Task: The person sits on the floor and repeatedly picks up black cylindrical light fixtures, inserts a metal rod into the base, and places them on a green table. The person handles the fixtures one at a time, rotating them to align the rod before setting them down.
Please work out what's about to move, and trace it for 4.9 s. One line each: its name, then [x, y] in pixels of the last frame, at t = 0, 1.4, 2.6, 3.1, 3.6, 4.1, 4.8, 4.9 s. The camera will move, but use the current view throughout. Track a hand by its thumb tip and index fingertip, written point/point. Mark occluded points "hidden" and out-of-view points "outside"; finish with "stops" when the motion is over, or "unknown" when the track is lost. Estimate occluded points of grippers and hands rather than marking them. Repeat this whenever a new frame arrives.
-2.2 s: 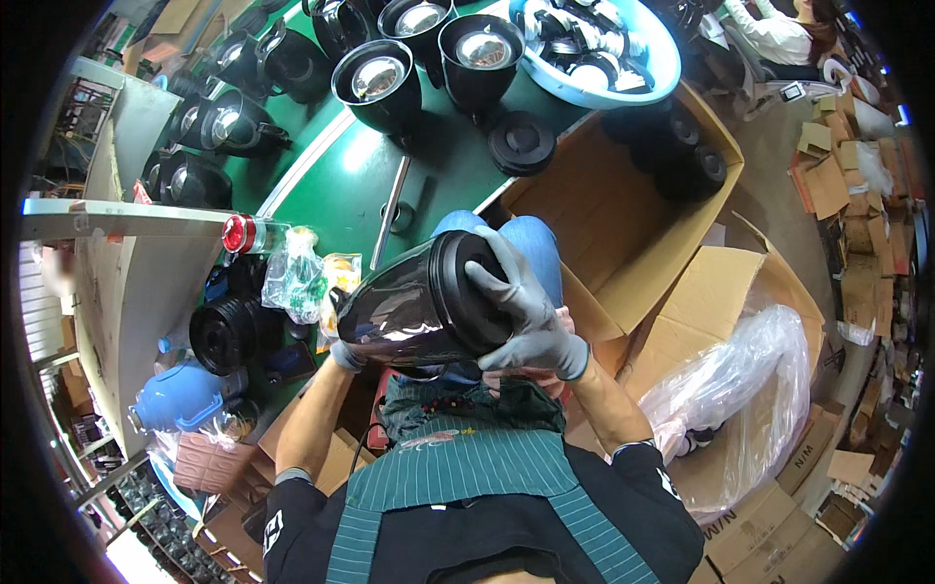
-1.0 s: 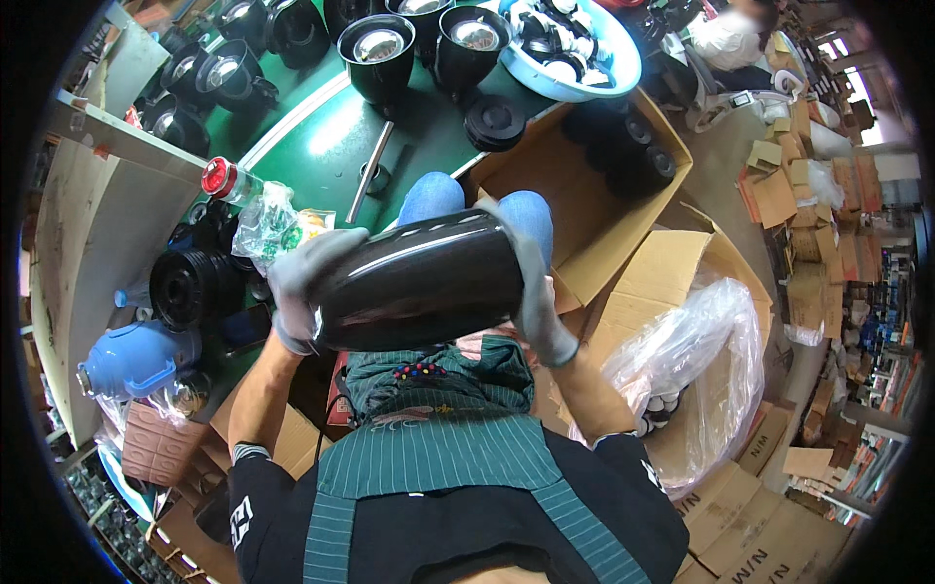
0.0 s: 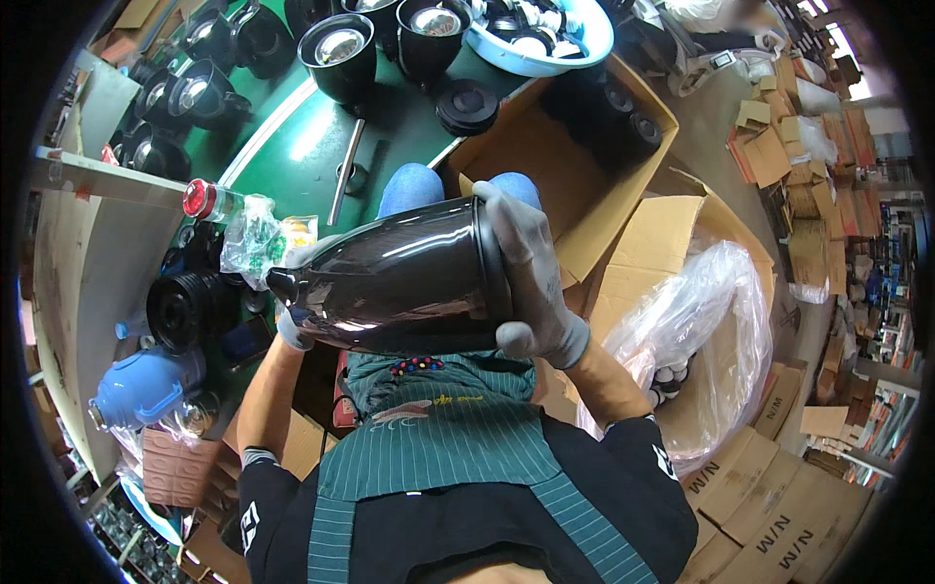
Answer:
black thermos jug: [394, 280] [434, 338] stops
metal T-handle socket wrench: [348, 172] [451, 234] [468, 280] [487, 276] [459, 273] [426, 270] [436, 289] [435, 303]
round black base cap: [494, 270] [449, 272] [440, 302] [447, 294] [444, 299] [441, 305] [438, 325] [433, 332]
left hand: [319, 266]/[336, 251] [425, 258]/[447, 215] [497, 222]/[513, 213] [542, 210]/[543, 218] [453, 293]/[419, 292] [443, 296]/[394, 311] [420, 315]/[385, 297] [409, 326]/[381, 297]
right hand: [501, 346]/[493, 197] [543, 178]/[483, 165] [465, 384]/[491, 369] [401, 361]/[365, 331] [476, 172]/[409, 171] [510, 191]/[475, 180] [498, 230]/[508, 267] [510, 256]/[513, 296]

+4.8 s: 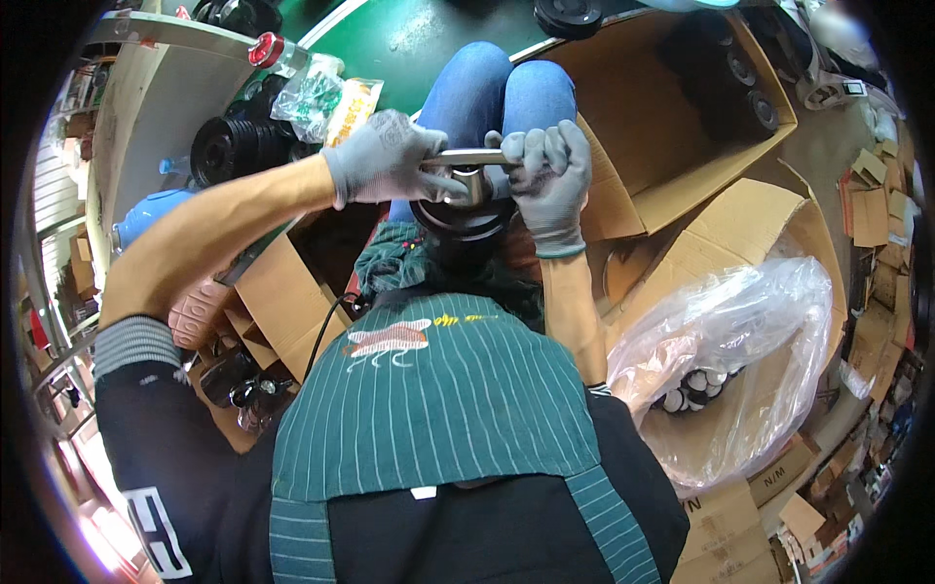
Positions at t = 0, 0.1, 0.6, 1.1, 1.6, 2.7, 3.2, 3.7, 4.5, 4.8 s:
black thermos jug: [465, 241] [465, 241] [471, 239] [474, 216] [386, 37] outside stops
black thermos jug: hidden hidden hidden hidden outside outside outside outside [423, 61] [402, 121]
metal T-handle socket wrench: [467, 162] [457, 171] [460, 116] [411, 32] hidden [411, 37] stops
round black base cap: [465, 209] [454, 212] [467, 188] [486, 176] outside hidden hidden hidden hidden hidden
left hand: [450, 195]/[417, 165] [433, 202]/[411, 163] [447, 154]/[430, 125] [421, 60]/[406, 66] [335, 84]/[282, 52] outside outside outside [376, 80]/[374, 52] [373, 130]/[385, 114]
right hand: [561, 123]/[563, 168] [563, 148]/[556, 198] [521, 181]/[567, 126] [466, 250]/[509, 165] [492, 24]/[444, 17] [542, 147]/[507, 149] [520, 143]/[491, 142] outside [493, 65]/[493, 67] [540, 25]/outside

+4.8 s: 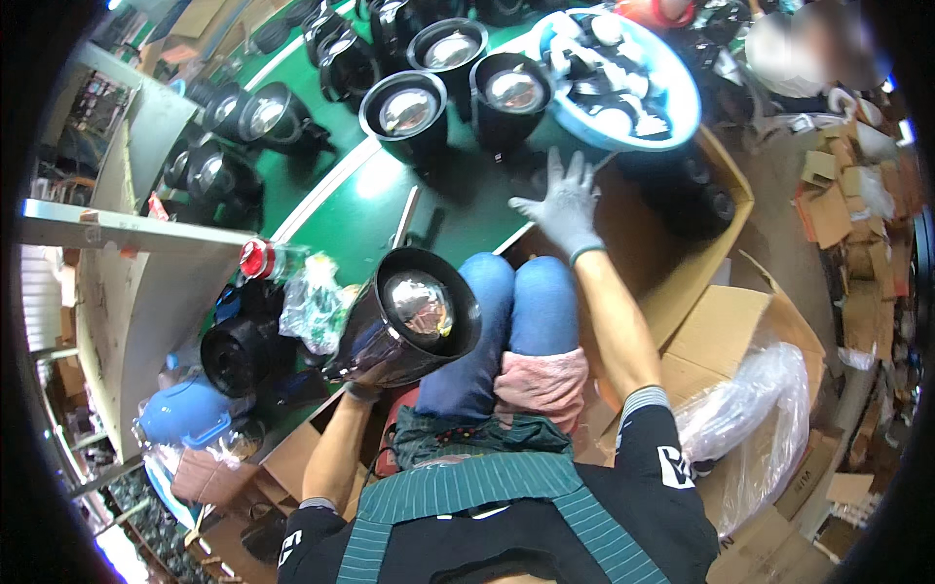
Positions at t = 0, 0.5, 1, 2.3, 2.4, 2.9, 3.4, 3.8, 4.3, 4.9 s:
black thermos jug: [405, 321] [426, 340] [445, 374] [467, 366] [446, 367] [448, 377] [462, 377] [478, 386] [481, 387] [465, 376]
round black base cap: [544, 178] [486, 318] [524, 374] [559, 344] [547, 346] [550, 359] [554, 362] [563, 367] [573, 365] [561, 404]
left hand: [380, 332]/[385, 309] [428, 347]/[440, 311] [423, 384]/[445, 350] [408, 359]/[410, 324] [394, 346]/[399, 313] [393, 352]/[399, 321] [409, 355]/[414, 317] [417, 373]/[430, 336] [422, 370]/[408, 326] [431, 362]/[452, 326]
right hand: [519, 201]/[556, 150] [479, 382]/[476, 281] [499, 441]/[514, 346] [561, 367]/[553, 325] [578, 381]/[558, 318] [568, 355]/[546, 303] [546, 375]/[549, 306] [576, 328]/[528, 313] [602, 377]/[581, 307] [551, 474]/[553, 363]

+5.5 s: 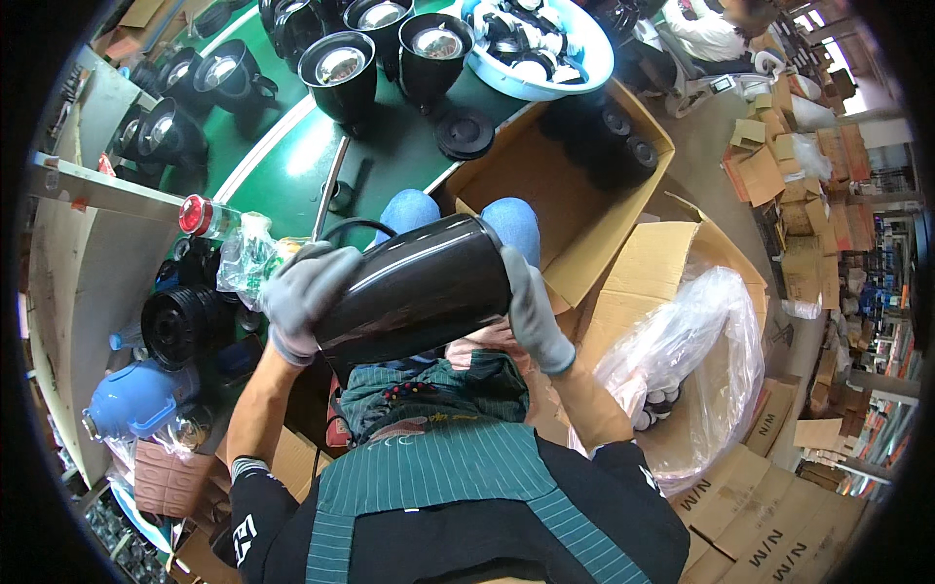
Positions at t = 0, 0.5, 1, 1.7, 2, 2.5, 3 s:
black thermos jug: [412, 291] [392, 285] [410, 295] [419, 317] [473, 288] [446, 315] [448, 327]
metal T-handle socket wrench: [332, 191] [332, 191] [332, 191] [332, 191] [332, 191] [328, 183] [444, 264]
round black base cap: [500, 263] [495, 270] [506, 278] [521, 304] [537, 240] [444, 284] [450, 302]
left hand: [354, 293]/[356, 250] [320, 270]/[341, 258] [365, 291]/[363, 259] [363, 298]/[374, 279] [428, 323]/[421, 276] [333, 205]/[313, 184] [433, 300]/[426, 246]
right hand: [502, 277]/[490, 232] [504, 316]/[495, 197] [506, 275]/[496, 204] [536, 314]/[506, 240] [547, 237]/[516, 207] [488, 270]/[462, 222] [495, 207]/[460, 193]

